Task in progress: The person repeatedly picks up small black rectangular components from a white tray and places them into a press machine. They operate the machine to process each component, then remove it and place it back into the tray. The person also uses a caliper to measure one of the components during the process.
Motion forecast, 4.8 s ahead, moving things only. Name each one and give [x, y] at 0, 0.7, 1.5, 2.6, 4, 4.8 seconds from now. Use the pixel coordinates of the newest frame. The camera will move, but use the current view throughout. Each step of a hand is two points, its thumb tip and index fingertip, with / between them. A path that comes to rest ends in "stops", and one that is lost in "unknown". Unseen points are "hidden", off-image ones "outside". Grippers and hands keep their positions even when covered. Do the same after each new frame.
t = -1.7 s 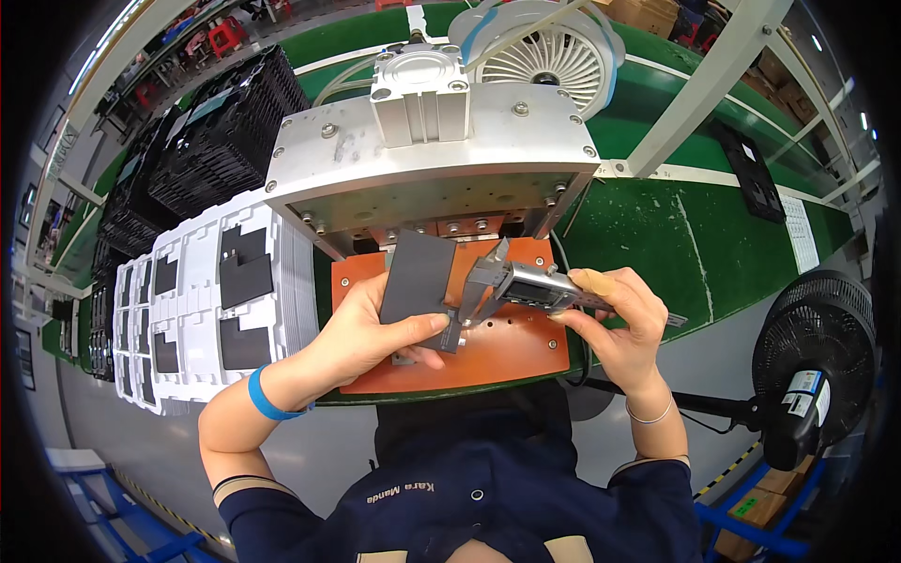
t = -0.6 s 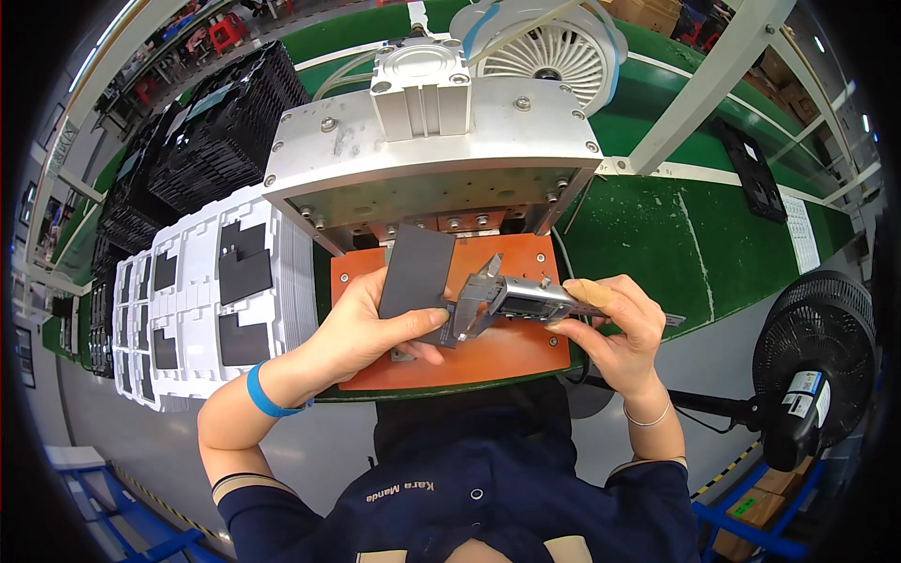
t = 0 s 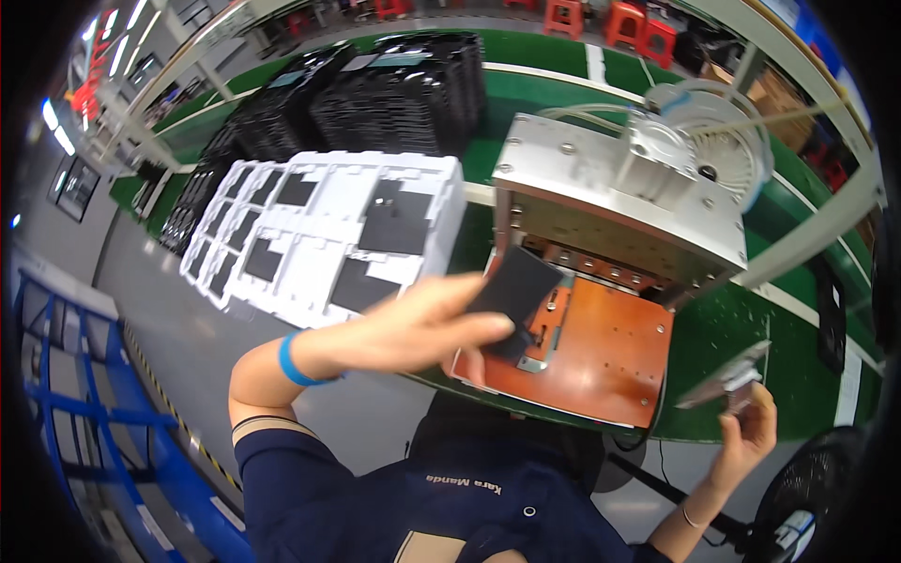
black notched flat component: [515, 293] [345, 204] [334, 198] stops
black notched flat component: [396, 224] [396, 224] [397, 241] [579, 347] [585, 330] [586, 324]
left hand: [507, 328]/[511, 311] [323, 222]/[345, 196] [390, 275]/[415, 231] [513, 373]/[558, 362] [514, 383]/[561, 354] [512, 383]/[560, 354]
right hand: [721, 416]/[749, 387] [726, 364]/[740, 355] [702, 362]/[715, 349] [584, 347]/[583, 323] [590, 378]/[603, 343] [590, 368]/[604, 339]

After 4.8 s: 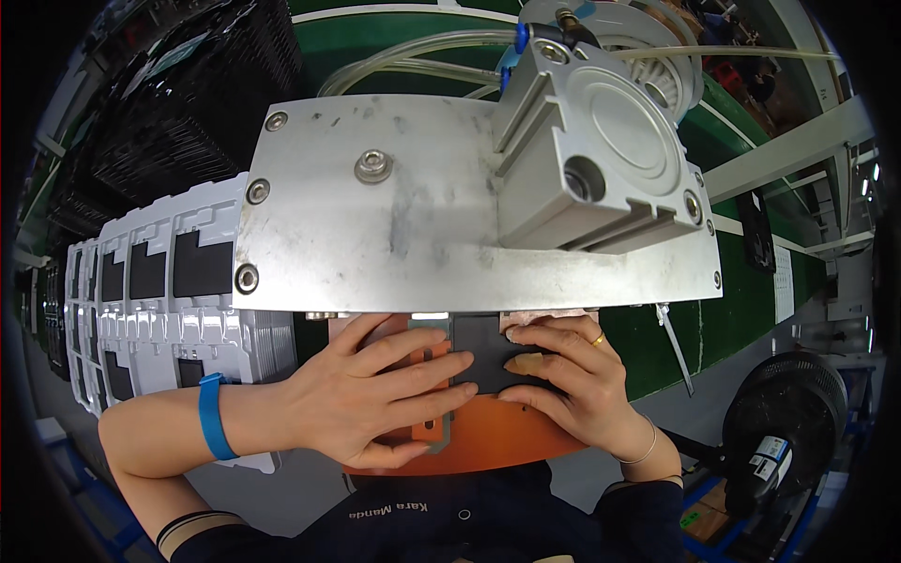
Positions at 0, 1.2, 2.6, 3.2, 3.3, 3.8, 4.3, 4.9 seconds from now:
black notched flat component: [489, 355] [495, 356] [154, 383] stops
black notched flat component: [191, 372] [191, 372] [203, 381] [522, 379] [508, 393] [481, 411] [481, 399] [484, 358]
black notched flat component: [118, 376] [118, 376] [126, 346] [187, 292] [166, 303] [180, 312] stops
left hand: [418, 445]/[464, 395] [433, 433]/[472, 379] [129, 329]/[127, 339] [217, 252]/[195, 269] [281, 306]/[250, 318] [415, 451]/[415, 431] [413, 448]/[430, 423] [423, 466]/[450, 404]
right hand: [506, 399]/[516, 365] [516, 387]/[527, 366] [216, 395]/[203, 357] [543, 379]/[542, 353] [521, 386]/[521, 365] [499, 390]/[478, 369] [497, 385]/[472, 358] [504, 400]/[513, 368]

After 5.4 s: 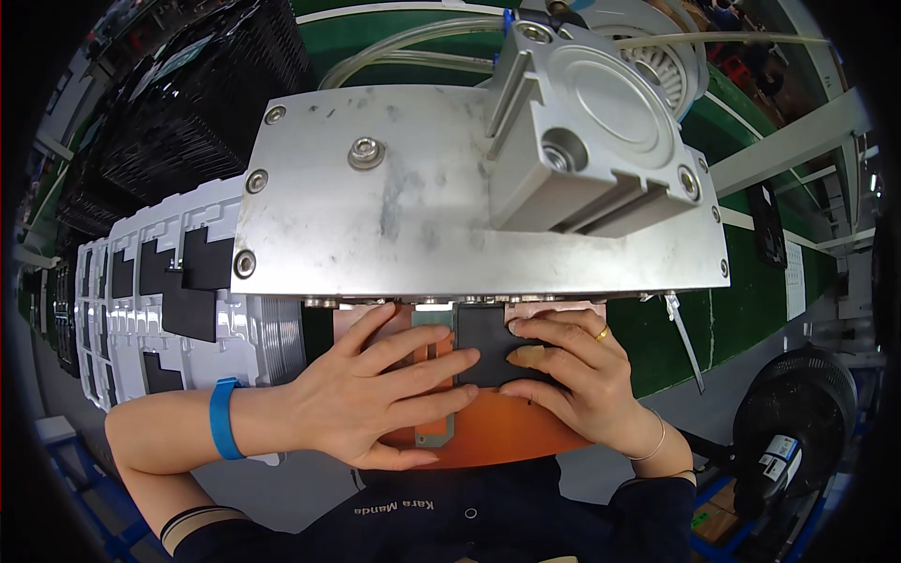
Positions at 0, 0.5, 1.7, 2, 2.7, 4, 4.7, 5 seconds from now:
black notched flat component: [491, 348] [493, 358] [503, 412] [113, 355] [135, 375] [128, 374] stops
black notched flat component: [189, 308] [189, 308] [189, 308] [189, 308] [178, 341] [486, 378] [490, 349] [489, 344]
left hand: [433, 460]/[463, 396] [431, 451]/[464, 396] [471, 425]/[464, 351] [133, 360]/[121, 318] [142, 370]/[129, 350] [422, 435]/[455, 424] [427, 458]/[470, 407] [434, 458]/[471, 402]
right hand: [509, 392]/[520, 360] [510, 396]/[525, 370] [518, 414]/[550, 374] [310, 405]/[297, 350] [231, 362]/[200, 331] [504, 360]/[483, 329] [514, 391]/[519, 356] [513, 388]/[517, 352]

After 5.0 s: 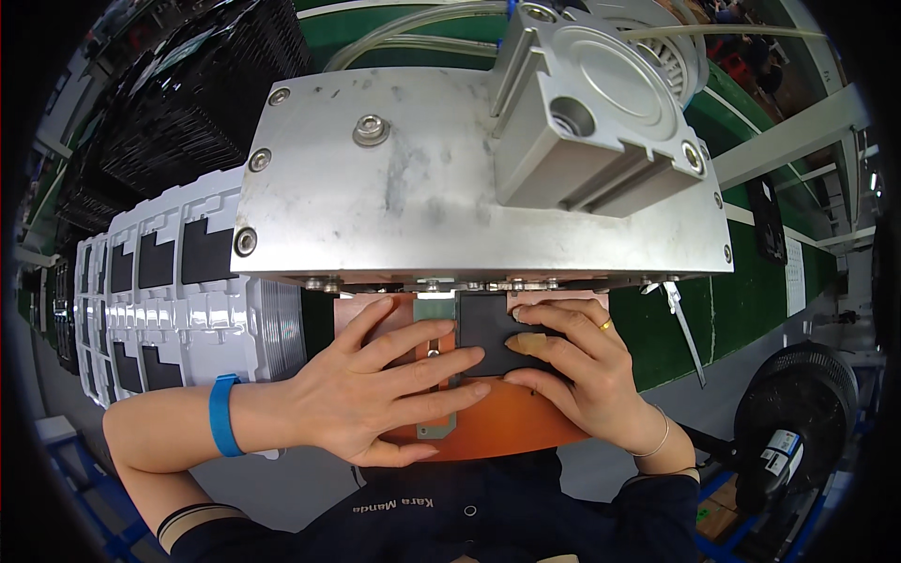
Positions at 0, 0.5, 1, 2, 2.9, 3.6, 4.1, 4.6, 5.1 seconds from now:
black notched flat component: [156, 260] [156, 260] [156, 260] [156, 260] [156, 260] [156, 260] [156, 260] [68, 308] [87, 307]
black notched flat component: [160, 369] [160, 369] [160, 369] [160, 369] [160, 369] [160, 369] [160, 369] [106, 357] [112, 302]
black notched flat component: [127, 369] [127, 369] [127, 369] [127, 369] [127, 369] [127, 369] [127, 369] [101, 407] [117, 356]
black notched flat component: [491, 335] [495, 355] [494, 364] [493, 336] [213, 372] [222, 380] [222, 380] [119, 301] [110, 250]
white six-slot plastic tray: [167, 312] [167, 312] [167, 312] [167, 312] [167, 312] [188, 270] [178, 269] [96, 314] [104, 299]
left hand: [435, 451]/[473, 394] [432, 453]/[478, 400] [428, 456]/[475, 401] [427, 438]/[469, 385] [183, 346]/[183, 329] [122, 291]/[121, 307] [93, 277]/[105, 272] [75, 386]/[81, 375] [96, 370]/[102, 382]
right hand: [515, 379]/[519, 343] [513, 390]/[517, 358] [513, 390]/[520, 360] [514, 374]/[519, 350] [515, 369]/[524, 358] [507, 377]/[516, 370] [512, 374]/[524, 367] [510, 381]/[521, 374] [516, 375]/[526, 366]

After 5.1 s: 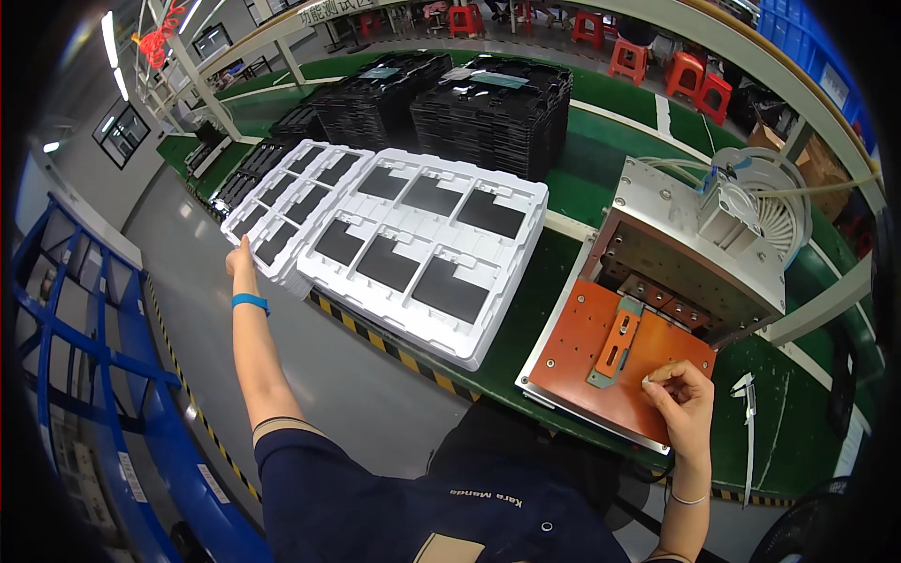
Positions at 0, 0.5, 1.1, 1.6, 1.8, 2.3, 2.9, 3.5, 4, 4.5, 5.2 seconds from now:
white six-slot plastic tray: [291, 198] [304, 194] [310, 195] [299, 198] stops
black notched flat component: [491, 214] [491, 214] [491, 214] [495, 211] [504, 212] [549, 248] [641, 373] [634, 375] [637, 376] [647, 349] [640, 365]
black notched flat component: [383, 183] [383, 183] [383, 183] [388, 185] [405, 187] [439, 210] [445, 224] stops
left hand: [245, 235]/[239, 249] [271, 234]/[256, 243] [283, 244]/[262, 238] [381, 176]/[378, 166] [421, 172]/[415, 169] [461, 179]/[442, 191] [602, 370]/[615, 358] [587, 396]/[605, 385] [585, 394]/[602, 382] [592, 405]/[627, 366] [591, 411]/[622, 379]
right hand: [646, 387]/[654, 383] [655, 380]/[660, 372] [549, 348]/[547, 326] [513, 217]/[523, 200] [501, 232]/[527, 207] [566, 267]/[577, 235] [648, 369]/[655, 353] [646, 374]/[645, 341] [634, 411]/[652, 379] [644, 386]/[659, 361] [639, 397]/[655, 375]

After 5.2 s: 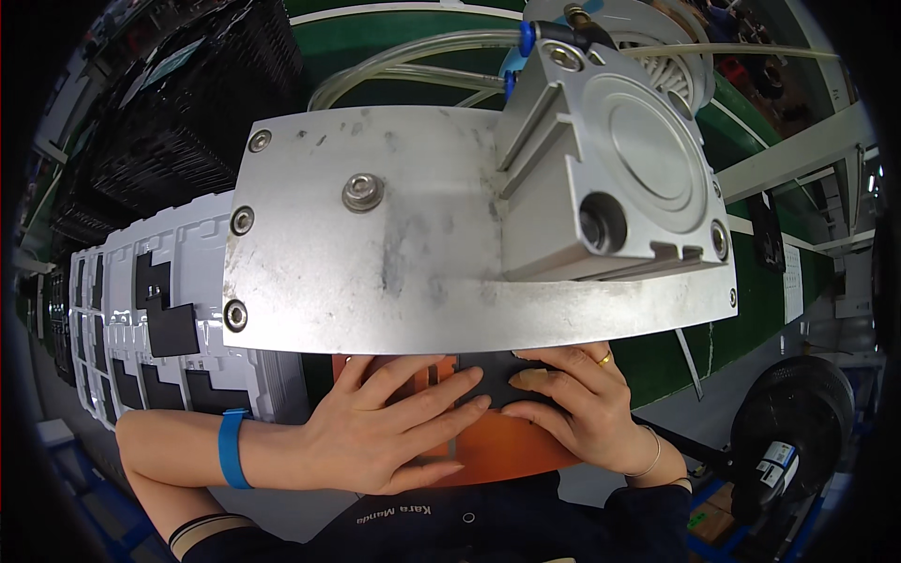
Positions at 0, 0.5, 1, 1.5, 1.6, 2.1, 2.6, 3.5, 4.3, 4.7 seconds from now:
black notched flat component: [493, 379] [493, 377] [490, 370] [501, 364] [521, 369] [558, 393] [438, 469] [110, 319] [131, 278] hidden
black notched flat component: [170, 328] [170, 328] [170, 328] [170, 328] [170, 328] [170, 328] [170, 328] [170, 328] [171, 308] [182, 324]
left hand: [453, 465]/[476, 407] [452, 463]/[477, 405] [448, 461]/[473, 404] [440, 443]/[476, 396] [443, 445]/[479, 398] [449, 465]/[451, 438] [396, 478]/[372, 491] [89, 333]/[99, 331] [148, 295]/[142, 265] [119, 298]/[112, 264]
right hand: [511, 413]/[521, 384] [510, 411]/[524, 385] [509, 410]/[525, 387] [518, 396]/[527, 368] [530, 395]/[543, 361] [569, 394]/[597, 372] [564, 340]/[570, 306] [582, 336]/[587, 318] [200, 332]/[185, 301] [202, 319]/[190, 293]

